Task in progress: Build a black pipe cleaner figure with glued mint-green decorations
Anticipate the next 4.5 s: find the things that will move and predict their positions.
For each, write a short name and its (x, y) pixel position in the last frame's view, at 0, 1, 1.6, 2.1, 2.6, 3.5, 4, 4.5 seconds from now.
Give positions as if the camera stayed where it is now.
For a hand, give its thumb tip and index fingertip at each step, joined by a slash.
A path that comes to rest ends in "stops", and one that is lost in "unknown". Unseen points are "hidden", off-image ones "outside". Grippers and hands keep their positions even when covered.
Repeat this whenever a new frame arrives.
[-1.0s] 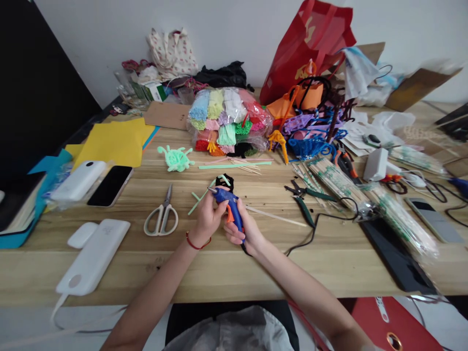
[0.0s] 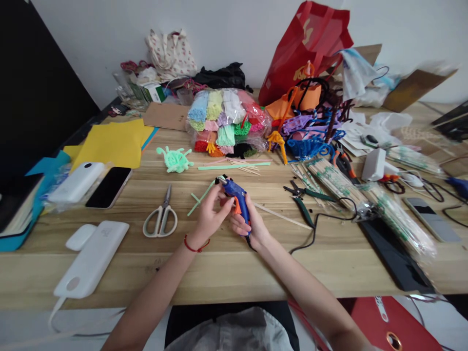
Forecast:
blue hot glue gun: (237, 194) (239, 195) (255, 192) (256, 194) (234, 210) (232, 206) stops
left hand: (232, 201)/(229, 186) (230, 195)/(225, 195) (230, 197)/(231, 204) (231, 207)/(230, 213) (232, 205)/(234, 196) (228, 203)/(234, 196) (231, 204)/(233, 194) (231, 201)/(235, 192)
right hand: (246, 193)/(234, 214) (249, 193)/(232, 209) (251, 203)/(251, 211) (250, 206)/(252, 215) (235, 199)/(231, 223) (232, 204)/(235, 225) stops

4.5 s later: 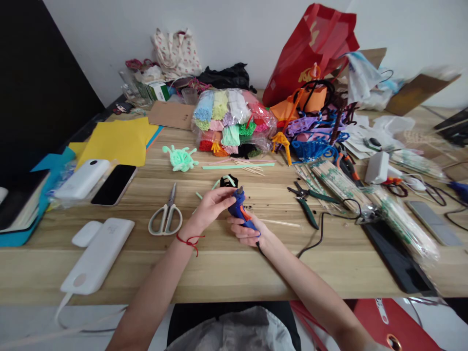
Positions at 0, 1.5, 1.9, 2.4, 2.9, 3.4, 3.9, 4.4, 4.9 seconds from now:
blue hot glue gun: (238, 205) (235, 207) (233, 207) (236, 205) (242, 202) (241, 202) (249, 195) (271, 182) (260, 191)
left hand: (238, 200)/(242, 192) (238, 203)/(238, 199) (234, 201)/(235, 197) (234, 198)/(239, 194) (235, 194)/(234, 193) (237, 196)/(238, 195) (227, 190)/(233, 193) (197, 174)/(204, 175) (205, 179)/(208, 179)
right hand: (237, 204)/(241, 223) (235, 207)/(239, 226) (232, 210)/(239, 226) (236, 212)/(244, 225) (237, 206)/(247, 222) (237, 206)/(244, 222) (248, 200)/(252, 216) (274, 180)/(264, 190) (267, 196)/(261, 184)

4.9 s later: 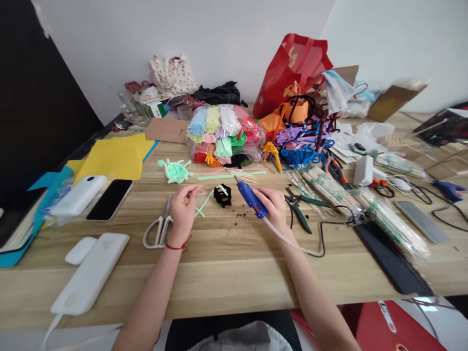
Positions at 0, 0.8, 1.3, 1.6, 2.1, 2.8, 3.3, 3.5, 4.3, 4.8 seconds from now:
blue hot glue gun: (252, 199) (248, 204) (246, 207) (244, 209) (242, 211) (242, 216) (244, 214) stops
left hand: (199, 189)/(202, 189) (220, 211)/(218, 217) (215, 213)/(221, 213) (217, 212)/(221, 214) (218, 213)/(229, 206) (224, 214)/(229, 209) (228, 210)/(234, 200) (228, 211)/(233, 201) (226, 213)/(230, 208) (229, 209)/(234, 198)
right hand: (258, 203)/(252, 192) (254, 207)/(250, 195) (251, 209)/(247, 197) (250, 211)/(245, 198) (248, 212)/(241, 202) (245, 217)/(237, 208) (246, 214)/(239, 205) (245, 216)/(238, 206) (244, 218)/(238, 206) (243, 213)/(239, 206)

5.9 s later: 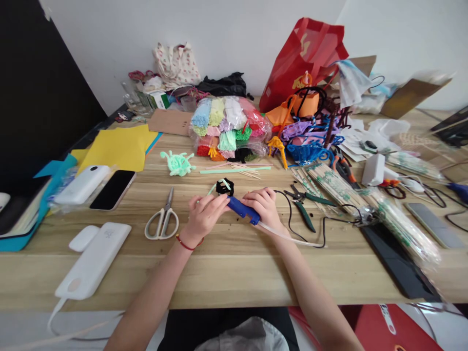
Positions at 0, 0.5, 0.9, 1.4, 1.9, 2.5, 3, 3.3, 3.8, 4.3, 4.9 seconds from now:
blue hot glue gun: (244, 210) (245, 208) (245, 209) (246, 209) (246, 208) (254, 201) (248, 203) (247, 205) (244, 210) (245, 210) (247, 203)
left hand: (229, 207)/(230, 200) (229, 207)/(227, 196) (231, 208)/(234, 201) (230, 209)/(231, 203) (231, 209)/(227, 199) (213, 188)/(222, 185) (223, 195)/(226, 193) (228, 203)/(231, 194) (221, 203)/(233, 198) (222, 205)/(232, 201) (221, 203)/(223, 201)
right hand: (244, 214)/(239, 204) (246, 212)/(241, 203) (246, 212)/(241, 205) (249, 212)/(241, 204) (248, 211)/(242, 203) (256, 203)/(253, 196) (252, 208)/(248, 200) (250, 210)/(247, 201) (247, 213)/(242, 205) (247, 213)/(242, 206) (250, 209)/(246, 201)

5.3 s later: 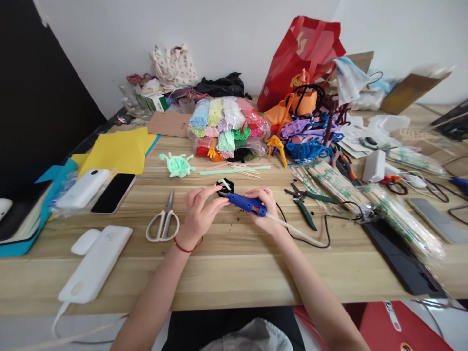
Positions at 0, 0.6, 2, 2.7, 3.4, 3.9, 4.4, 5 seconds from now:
blue hot glue gun: (247, 204) (252, 200) (264, 186) (254, 192) (285, 180) (285, 182) stops
left hand: (224, 204)/(227, 200) (225, 204)/(226, 201) (233, 205)/(231, 207) (242, 209)/(241, 208) (234, 207)/(231, 213) (239, 215)/(241, 217) (236, 212)/(238, 214) (216, 196)/(220, 190)
right hand: (252, 210)/(247, 201) (251, 206)/(250, 198) (255, 195)/(255, 192) (240, 206)/(246, 194) (279, 180)/(283, 180) (282, 178)/(279, 188) unknown

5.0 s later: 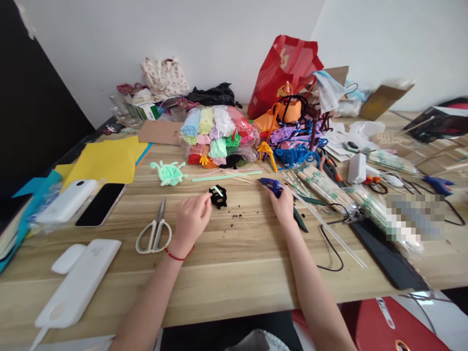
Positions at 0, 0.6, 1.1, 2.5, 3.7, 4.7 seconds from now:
short mint-green pipe cleaner piece: (192, 212) (193, 214) (199, 199) (228, 212) (227, 210) (229, 205)
left hand: (209, 203)/(212, 197) (188, 214)/(194, 212) (202, 198)/(196, 196) (231, 230)/(232, 199) (225, 214)/(223, 214) (229, 209)/(223, 213)
right hand: (269, 188)/(275, 185) (269, 187)/(272, 188) (273, 191)/(279, 190) (228, 213)/(228, 214) (234, 213)/(234, 211) (234, 211)/(235, 207)

